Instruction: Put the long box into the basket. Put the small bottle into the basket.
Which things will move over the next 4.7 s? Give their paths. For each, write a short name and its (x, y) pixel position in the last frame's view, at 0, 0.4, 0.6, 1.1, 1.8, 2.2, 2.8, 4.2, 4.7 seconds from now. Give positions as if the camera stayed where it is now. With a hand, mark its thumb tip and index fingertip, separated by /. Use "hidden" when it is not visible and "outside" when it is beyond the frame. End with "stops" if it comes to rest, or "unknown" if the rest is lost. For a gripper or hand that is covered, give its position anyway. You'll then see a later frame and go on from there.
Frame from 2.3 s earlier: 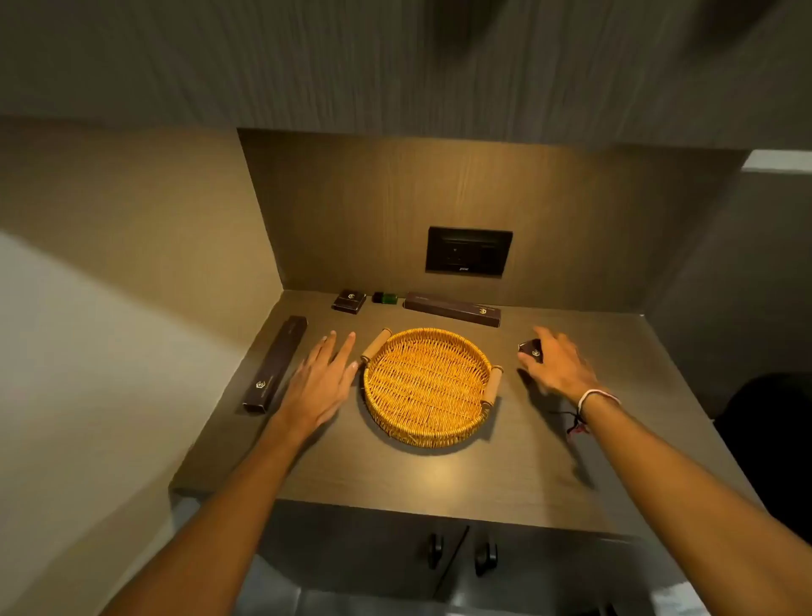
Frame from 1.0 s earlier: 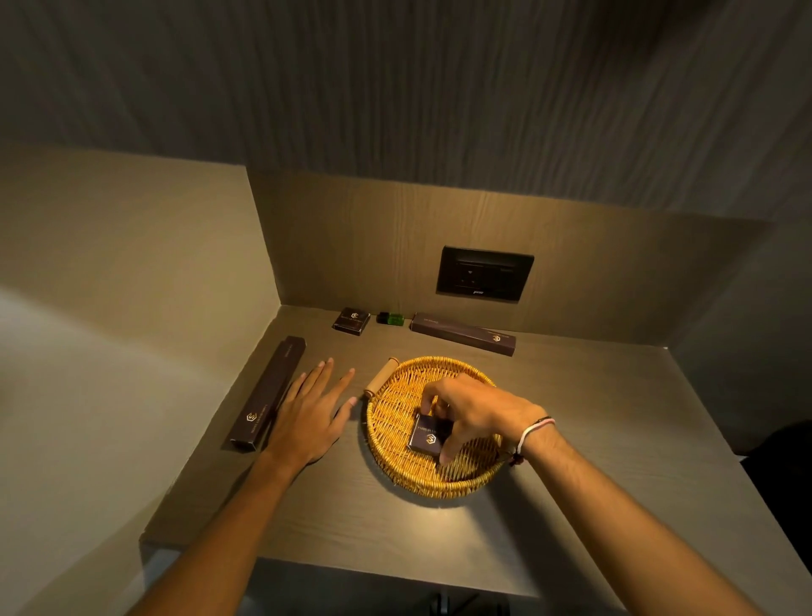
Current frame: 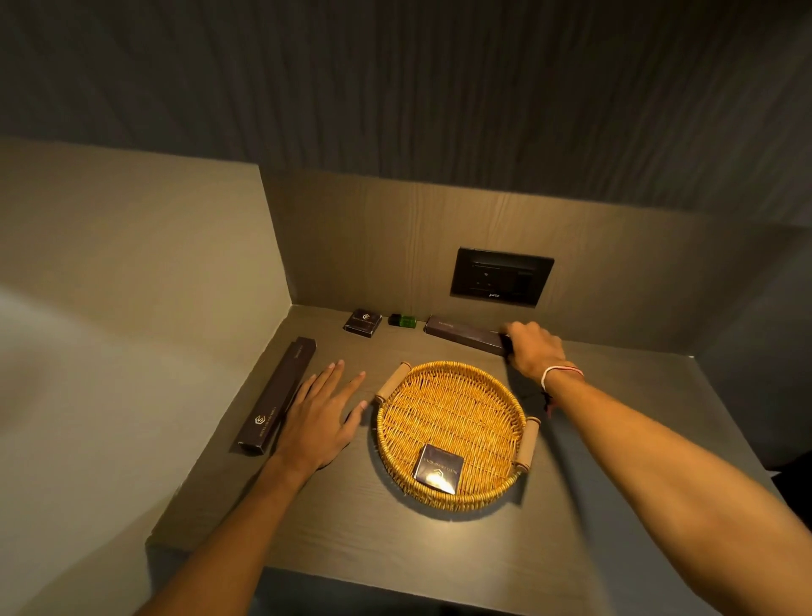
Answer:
long brown box: (471, 337) (489, 318) (495, 391) (491, 420) stops
small green bottle with black cap: (402, 321) (402, 321) (402, 321) (402, 321) (396, 321) (416, 333) (463, 361) (462, 376) (462, 376)
left hand: (360, 403)/(359, 370) (359, 402)/(358, 370) (359, 402)/(358, 369) (359, 401)/(357, 368) (360, 401)/(359, 368) (360, 401)/(359, 368) (358, 400)/(357, 368) (361, 401)/(360, 370) (286, 384)/(272, 374)
right hand: (513, 356)/(510, 338) (534, 341)/(515, 320) (522, 366)/(501, 357) (509, 395)/(483, 375) (416, 330)/(406, 320) (426, 338)/(422, 317) (466, 370)/(462, 360) (487, 302)/(487, 303) (549, 382)/(555, 366)

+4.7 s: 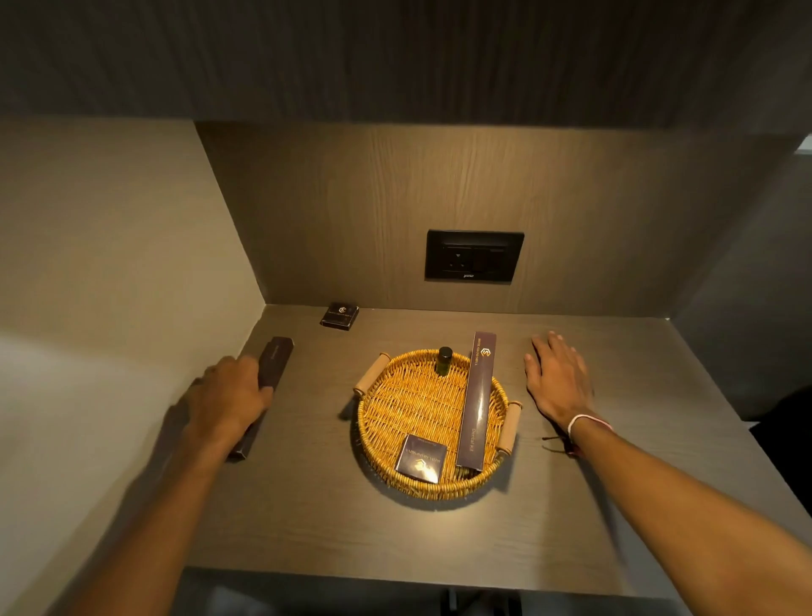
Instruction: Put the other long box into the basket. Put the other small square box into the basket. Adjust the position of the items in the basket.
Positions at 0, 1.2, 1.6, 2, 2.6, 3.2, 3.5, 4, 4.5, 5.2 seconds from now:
long brown box: (263, 392) (415, 355) (424, 369) stops
small square brown box: (339, 315) (339, 315) (342, 315) (345, 315) (390, 324) (438, 398) (433, 403) stops
left hand: (266, 387)/(250, 378) (416, 371)/(416, 339) (373, 318)/(359, 312) (353, 334)/(348, 312) (400, 343)/(388, 308) (448, 409)/(429, 388) (426, 369)/(412, 362) (385, 358)/(388, 354) (381, 380)/(379, 374) (348, 421)/(340, 397)
right hand: (531, 358)/(537, 342) (529, 355)/(536, 341) (530, 355)/(537, 341) (516, 360)/(524, 335) (517, 364)/(526, 342) (514, 360)/(524, 338) (512, 358)/(521, 347) (500, 425)/(519, 445) (508, 398)/(526, 418) (431, 419)/(419, 390)

